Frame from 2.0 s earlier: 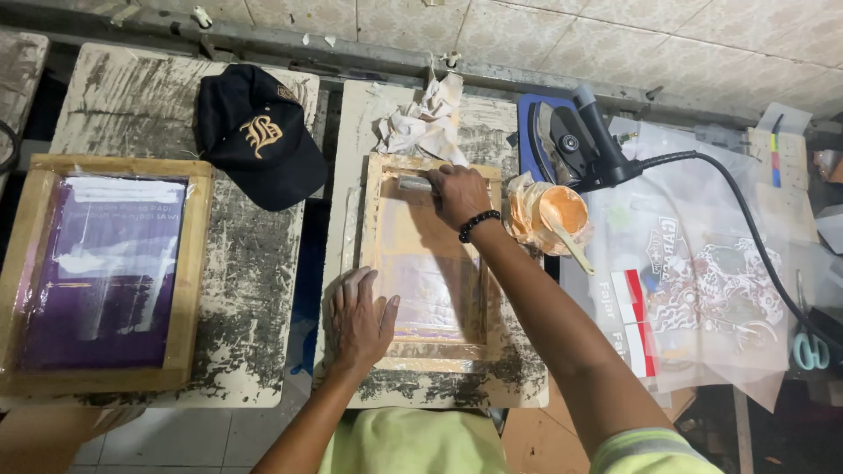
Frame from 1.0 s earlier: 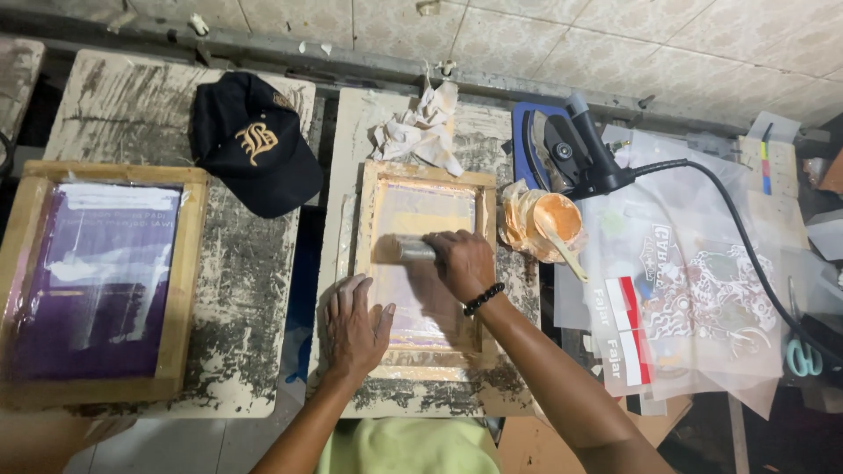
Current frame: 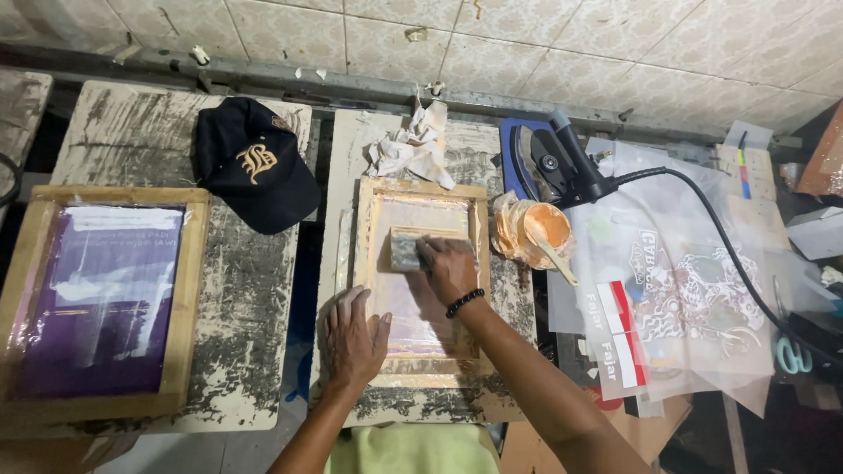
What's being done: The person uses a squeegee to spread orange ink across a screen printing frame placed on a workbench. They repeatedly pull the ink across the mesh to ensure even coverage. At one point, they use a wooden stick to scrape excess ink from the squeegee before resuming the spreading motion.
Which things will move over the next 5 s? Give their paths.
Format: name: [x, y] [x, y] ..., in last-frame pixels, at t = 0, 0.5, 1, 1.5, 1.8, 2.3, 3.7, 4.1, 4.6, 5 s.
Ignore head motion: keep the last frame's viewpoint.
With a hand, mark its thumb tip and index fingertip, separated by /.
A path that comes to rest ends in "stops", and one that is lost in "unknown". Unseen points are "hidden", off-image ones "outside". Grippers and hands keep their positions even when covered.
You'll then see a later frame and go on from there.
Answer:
small ink-stained squeegee: [419, 252] [410, 205] [406, 271] [413, 277] [422, 208] [423, 249] [416, 255] [427, 228] [420, 277] [415, 261]
right hand: [422, 259]/[417, 240] [419, 215]/[421, 213] [422, 279]/[418, 270] [429, 283]/[426, 281] [435, 216]/[433, 213] [437, 255]/[430, 250] [427, 266]/[419, 255] [442, 236]/[434, 228] [436, 289]/[430, 280] [427, 275]/[418, 259]

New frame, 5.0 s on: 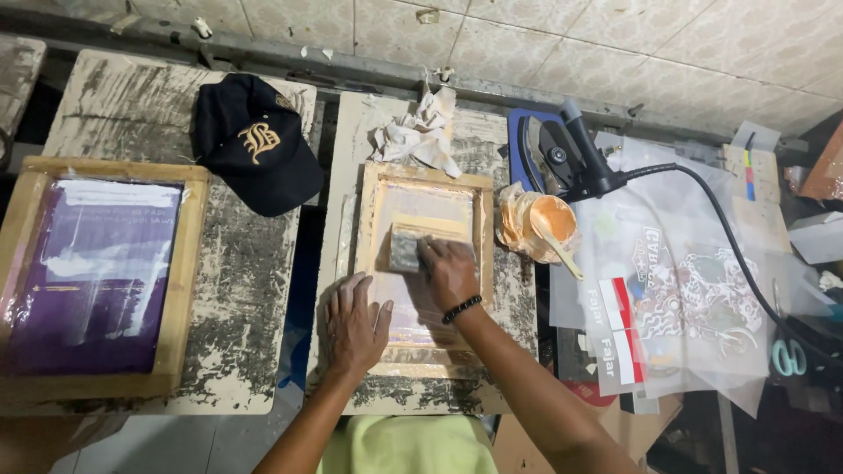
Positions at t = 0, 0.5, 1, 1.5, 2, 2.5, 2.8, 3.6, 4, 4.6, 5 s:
small ink-stained squeegee: [418, 250] [414, 199] [423, 243] [428, 226] [423, 254] [422, 264] [430, 200] [416, 259] [428, 196] [430, 251] [420, 271]
right hand: [429, 265]/[421, 248] [428, 212]/[424, 204] [437, 251]/[429, 240] [445, 240]/[439, 231] [435, 265]/[435, 258] [431, 271]/[422, 252] [441, 214]/[440, 206] [425, 267]/[419, 255] [446, 210]/[442, 201] [445, 269]/[444, 254] [441, 275]/[432, 270]

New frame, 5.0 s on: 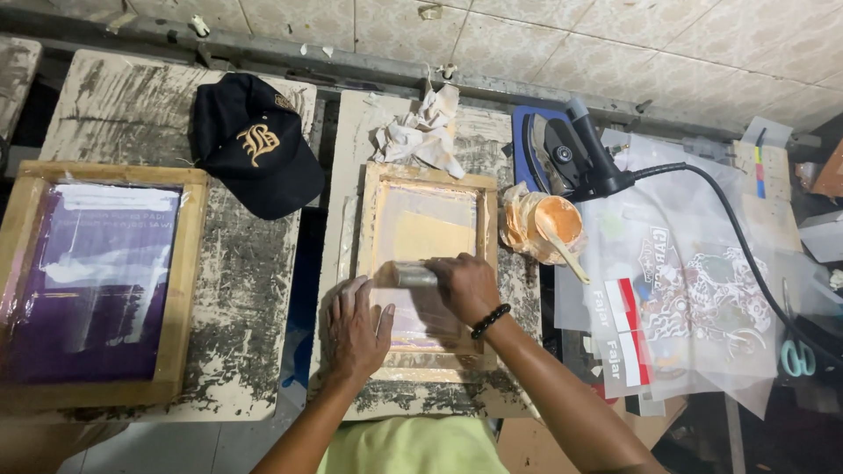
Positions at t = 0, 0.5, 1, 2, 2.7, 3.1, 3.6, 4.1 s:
small ink-stained squeegee: [421, 275] [409, 241] [423, 241] [426, 264] [434, 197] [424, 271] [419, 279] [406, 236]
right hand: [442, 280]/[434, 274] [421, 247]/[422, 247] [430, 260]/[425, 238] [440, 281]/[442, 270] [448, 212]/[447, 202] [442, 281]/[441, 279] [438, 286]/[431, 281] [421, 249]/[418, 246]

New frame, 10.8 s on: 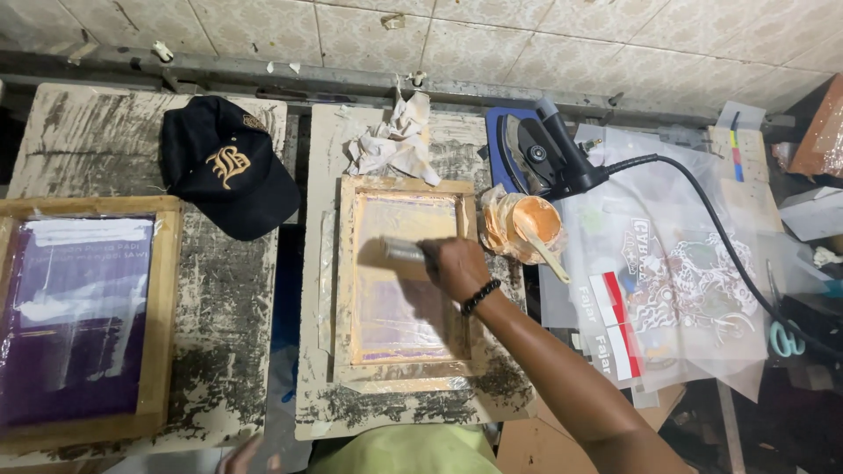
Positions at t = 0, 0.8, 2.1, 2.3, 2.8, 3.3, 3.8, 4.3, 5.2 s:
small ink-stained squeegee: [411, 252] [407, 237] [401, 254] [403, 291] [407, 220] [408, 234] [405, 214] [399, 290] [404, 209]
left hand: [296, 461]/[275, 416] [356, 349]/[339, 317] stops
right hand: [431, 250]/[422, 251] [418, 239]/[413, 239] [410, 262]/[406, 247] [420, 282]/[413, 282] [422, 215]/[418, 220] [422, 237]/[416, 244] [427, 213]/[422, 225] [414, 280]/[410, 283] [429, 209]/[423, 214]

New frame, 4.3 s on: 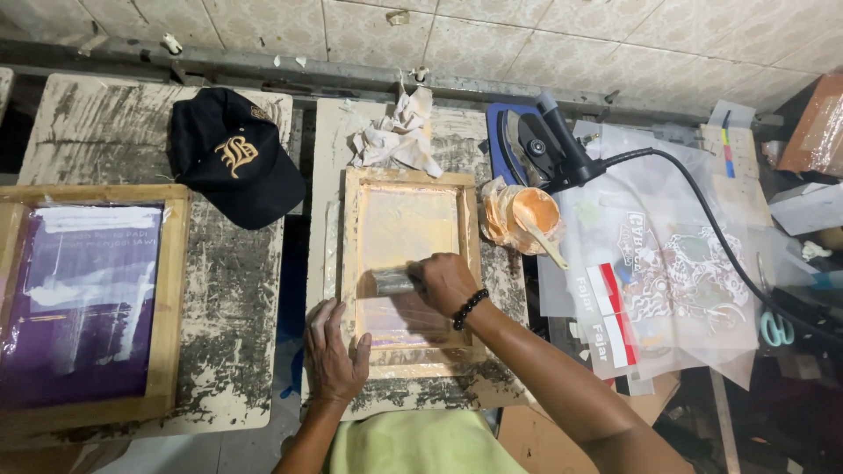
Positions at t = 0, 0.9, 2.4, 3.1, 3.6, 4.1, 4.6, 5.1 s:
small ink-stained squeegee: [402, 280] [406, 202] [411, 282] [405, 230] [387, 267] [399, 275] [408, 207] [409, 234]
right hand: [416, 270]/[413, 274] [431, 202]/[424, 207] [433, 290]/[437, 288] [424, 228]/[417, 235] [404, 262]/[400, 265] [412, 275]/[405, 257] [428, 211]/[422, 221] [423, 231]/[415, 228]

